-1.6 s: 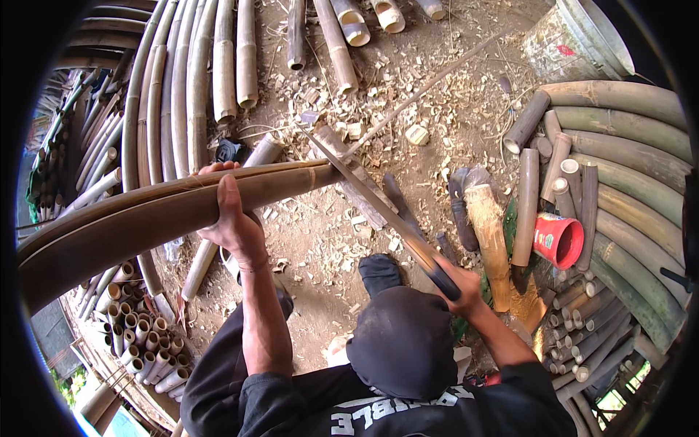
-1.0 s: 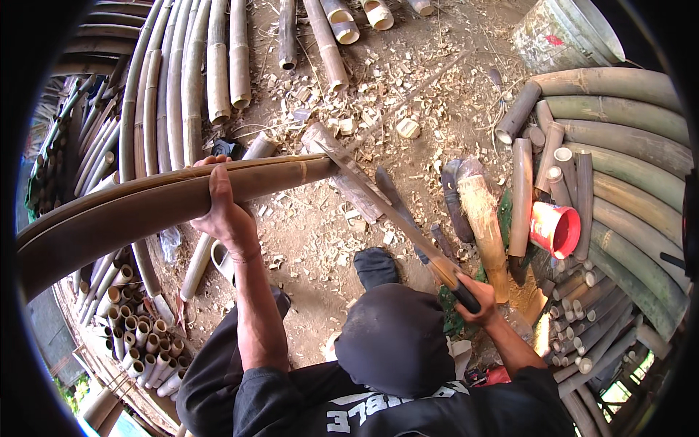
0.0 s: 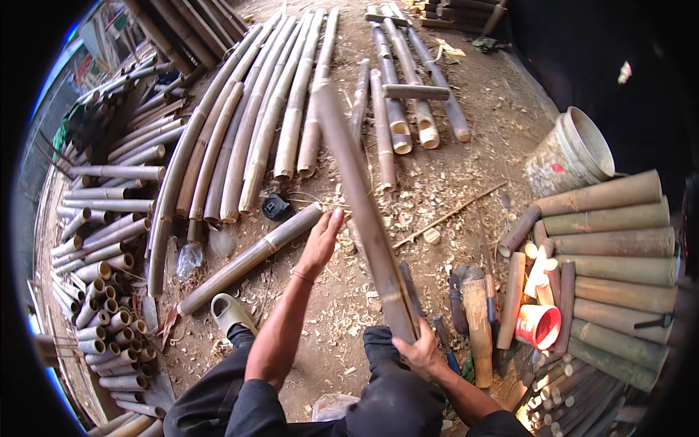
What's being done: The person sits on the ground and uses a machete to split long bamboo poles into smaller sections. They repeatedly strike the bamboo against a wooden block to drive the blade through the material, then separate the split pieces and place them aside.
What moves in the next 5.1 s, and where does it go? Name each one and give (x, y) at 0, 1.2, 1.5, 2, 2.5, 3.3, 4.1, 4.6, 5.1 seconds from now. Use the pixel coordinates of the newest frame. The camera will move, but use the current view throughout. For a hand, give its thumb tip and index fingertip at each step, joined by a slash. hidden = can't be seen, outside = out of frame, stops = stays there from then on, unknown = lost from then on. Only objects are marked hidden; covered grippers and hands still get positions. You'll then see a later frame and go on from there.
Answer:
slit bamboo tube: (366, 213) (358, 132) stops
gray-brown bamboo tube: (253, 258) (289, 297) (304, 291) (312, 286) (312, 286) (312, 286) (312, 286) (312, 286) (270, 241)
machete: (411, 290) (424, 314) (420, 307) (382, 262) (299, 282) (300, 281) (301, 276) (311, 270) (238, 220)
wooden club mallet: (477, 322) (477, 322) (477, 322) (477, 322) (486, 319) (395, 284) (392, 272) (462, 264) (445, 189)
left hand: (341, 213)/(336, 210) (340, 294)/(327, 266) (338, 291)/(330, 266) (391, 283)/(396, 286) (285, 291)/(265, 302) (289, 289)/(266, 301) (298, 279)/(270, 285) (309, 274)/(282, 274) (233, 236)/(206, 259)
right hand: (394, 341)/(412, 312) (426, 355)/(441, 338) (420, 342)/(433, 325) (408, 326)/(437, 293) (473, 354)/(498, 341) (400, 317)/(422, 280) (395, 315)/(417, 282) (435, 283)/(455, 271) (429, 253)/(452, 197)

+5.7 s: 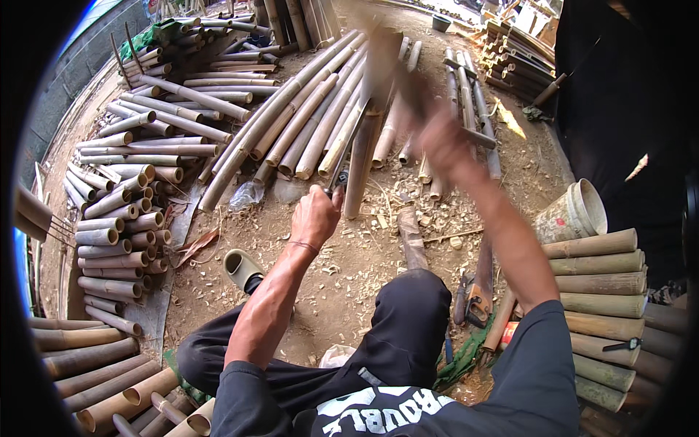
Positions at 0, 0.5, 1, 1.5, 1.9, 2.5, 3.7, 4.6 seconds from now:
gray-brown bamboo tube: (367, 137) (412, 148) (412, 148) (419, 149) (392, 198) (386, 208) (371, 215) (377, 217)
machete: (341, 166) (332, 181) (380, 171) (369, 175) (382, 180) (374, 203) (342, 235) (346, 237)
wooden club mallet: (410, 87) (446, 174) (458, 261) (452, 251) (452, 251) (452, 251) (467, 244) (457, 250)
flat wooden block: (413, 240) (413, 240) (413, 240) (413, 240) (413, 240) (412, 241) (404, 228) (404, 228)
left hand: (339, 189)/(321, 204) (345, 212)/(323, 215) (398, 184)/(382, 198) (390, 190)/(375, 201) (390, 203)/(375, 204) (369, 232)/(359, 221) (334, 241)/(312, 246) (344, 250)/(324, 253)
right hand: (403, 122)/(431, 72) (437, 195)/(459, 168) (449, 269)/(472, 259) (420, 211)/(428, 212) (366, 272)/(370, 262) (405, 277)/(427, 259) (453, 266)/(458, 255) (445, 271)/(447, 262)

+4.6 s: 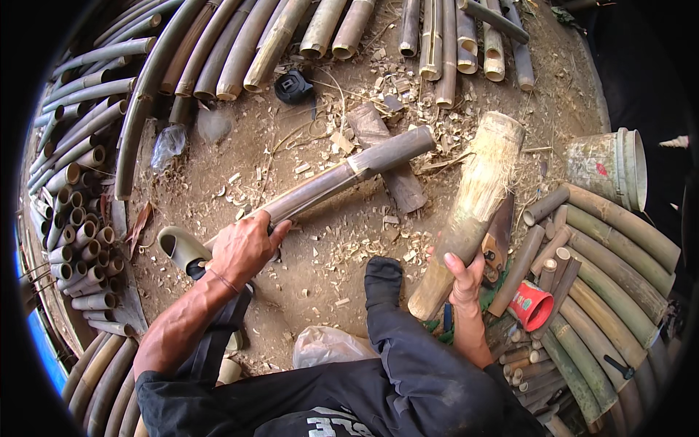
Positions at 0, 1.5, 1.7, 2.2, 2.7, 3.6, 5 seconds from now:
gray-brown bamboo tube: (322, 188) (300, 227) (334, 133) (276, 13) (256, 26) (289, 3) (225, 115)
machete: (289, 199) (310, 194) (271, 123) (248, 129) (240, 146) (284, 174) (293, 181)
wooden club mallet: (472, 213) (501, 169) (583, 115) hidden hidden (404, 146) (469, 233)
left hand: (286, 225)/(260, 232) (300, 194)/(259, 212) (239, 164)/(189, 191) (243, 206)/(239, 214) (239, 220)/(236, 232) (282, 213)/(272, 232) (200, 67)/(189, 77)
right hand: (450, 256)/(454, 227) (497, 205)/(523, 174) (597, 237)/(634, 165) unknown

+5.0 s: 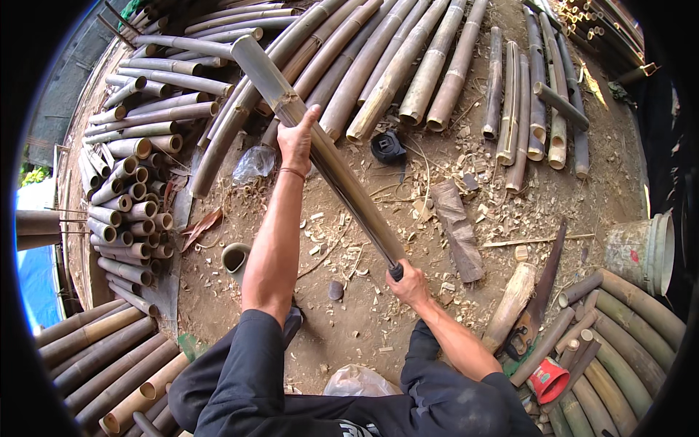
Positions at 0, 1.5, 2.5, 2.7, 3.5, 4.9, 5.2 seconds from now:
gray-brown bamboo tube: (325, 158) (521, 298) (381, 221) (370, 245) (369, 244) (389, 254) (389, 250)
machete: (371, 235) (409, 263) (478, 318) (493, 328) (379, 306) (438, 292) (445, 299)
left hand: (314, 108)/(298, 111) (522, 361)/(548, 328) (421, 235)/(421, 214) (401, 260)/(399, 231) (319, 270)/(313, 253) (331, 269)/(318, 259) (330, 263)/(315, 257)
right hand: (388, 273)/(395, 270) (408, 286)/(417, 289) (468, 374)/(471, 377) (473, 360)/(471, 363) (398, 336)/(412, 327) (439, 334)/(442, 331) (442, 341)/(445, 339)

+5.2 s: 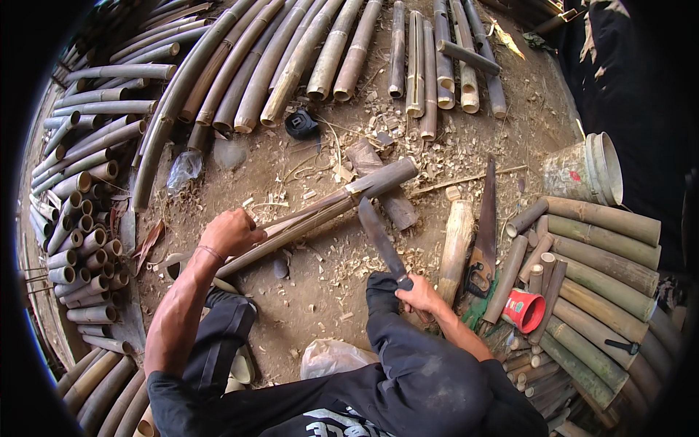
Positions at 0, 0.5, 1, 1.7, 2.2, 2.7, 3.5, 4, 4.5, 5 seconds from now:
gray-brown bamboo tube: (320, 217) (319, 216) (320, 214) (318, 212) (334, 198) (318, 216) stops
machete: (383, 246) (377, 239) (392, 229) (436, 229) (430, 247) stops
wooden club mallet: (455, 251) (455, 251) (455, 251) (455, 251) (455, 251) (455, 251) (455, 251) (454, 260) (496, 238) (424, 226)
thin bamboo strip: (300, 214) (297, 217) (301, 213) (275, 189) (274, 165) stops
blue-handled chisel: hidden hidden hidden hidden hidden (442, 338) (458, 297) (401, 225) (389, 224) (380, 214)
left hand: (263, 235)/(250, 234) (263, 239)/(250, 241) (260, 234)/(244, 239) (231, 227)/(221, 215) (271, 250)/(269, 218) (374, 284)/(378, 256) (466, 309)/(481, 296) (426, 237)/(420, 224) (413, 224)/(399, 222) (395, 211)/(384, 208)
right hand: (397, 292)/(400, 290) (382, 283)/(388, 284) (392, 272)/(400, 272) (415, 256)/(420, 256) (455, 311)/(467, 307) (448, 346)/(453, 342) (495, 303)/(471, 309) (445, 269)/(461, 265) (463, 294)/(482, 251) (415, 275)/(444, 229)

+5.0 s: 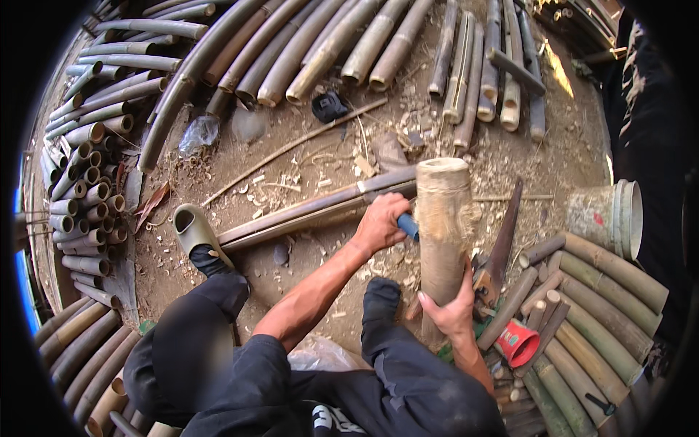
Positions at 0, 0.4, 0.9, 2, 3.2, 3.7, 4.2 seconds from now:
wooden club mallet: (444, 246) (372, 253) (489, 199) (480, 210) (445, 243) (396, 253) (475, 257)
blue-handled chisel: (400, 220) (326, 226) (374, 152) (334, 185) (311, 214) (302, 226) (450, 239)
left hand: (416, 221)/(405, 216) (350, 212)/(336, 215) (396, 148)/(386, 144) (363, 168)/(359, 182) (339, 194)/(337, 206) (327, 209)/(324, 219) (453, 305)/(472, 301)
right hand: (422, 295)/(463, 253) (372, 287)/(391, 239) (470, 239)/(495, 197) (472, 232)/(490, 199) (428, 269)/(458, 240) (390, 294)/(419, 252) (469, 272)/(451, 258)

